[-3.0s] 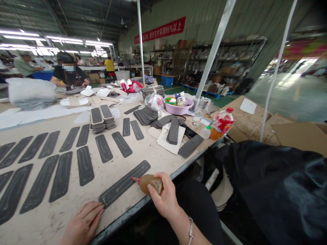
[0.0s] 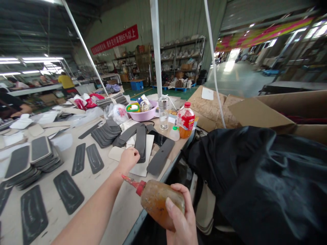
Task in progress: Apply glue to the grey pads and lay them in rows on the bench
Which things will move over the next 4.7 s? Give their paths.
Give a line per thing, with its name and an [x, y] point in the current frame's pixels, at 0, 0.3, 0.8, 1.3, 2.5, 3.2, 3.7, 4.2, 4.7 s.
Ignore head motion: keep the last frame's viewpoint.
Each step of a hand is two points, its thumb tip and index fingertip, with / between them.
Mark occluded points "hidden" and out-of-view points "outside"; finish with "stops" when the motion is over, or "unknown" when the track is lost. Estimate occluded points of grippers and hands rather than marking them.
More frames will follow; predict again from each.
amber glue bottle with red nozzle: [161, 203] [160, 208] outside outside outside outside outside outside [111, 233]
long dark grey pad: [141, 142] [114, 163] outside stops
left hand: [136, 153]/[138, 156] [98, 183]/[101, 182] outside outside outside outside outside outside outside
right hand: [169, 198]/[174, 189] [171, 206]/[173, 192] outside outside outside outside outside/[108, 244] outside/[114, 237] [116, 228]/[120, 217]

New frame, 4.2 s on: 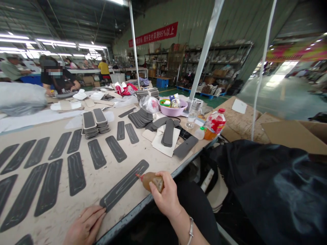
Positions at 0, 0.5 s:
amber glue bottle with red nozzle: [152, 182] [154, 175]
right hand: [155, 182]/[157, 176] [157, 173]/[159, 168]

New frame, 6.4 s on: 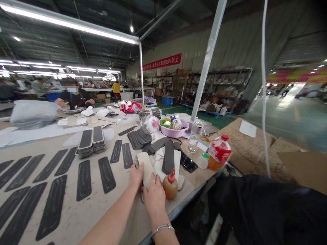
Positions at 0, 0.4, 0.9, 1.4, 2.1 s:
stack of beige pads: [146, 171] [146, 172] [149, 180] stops
left hand: [144, 162]/[141, 162] [145, 167]/[144, 165] outside/[107, 234] outside outside
right hand: [147, 188]/[153, 174] [151, 183]/[151, 170] [111, 237]/[113, 221] outside/[110, 239] outside/[106, 230]

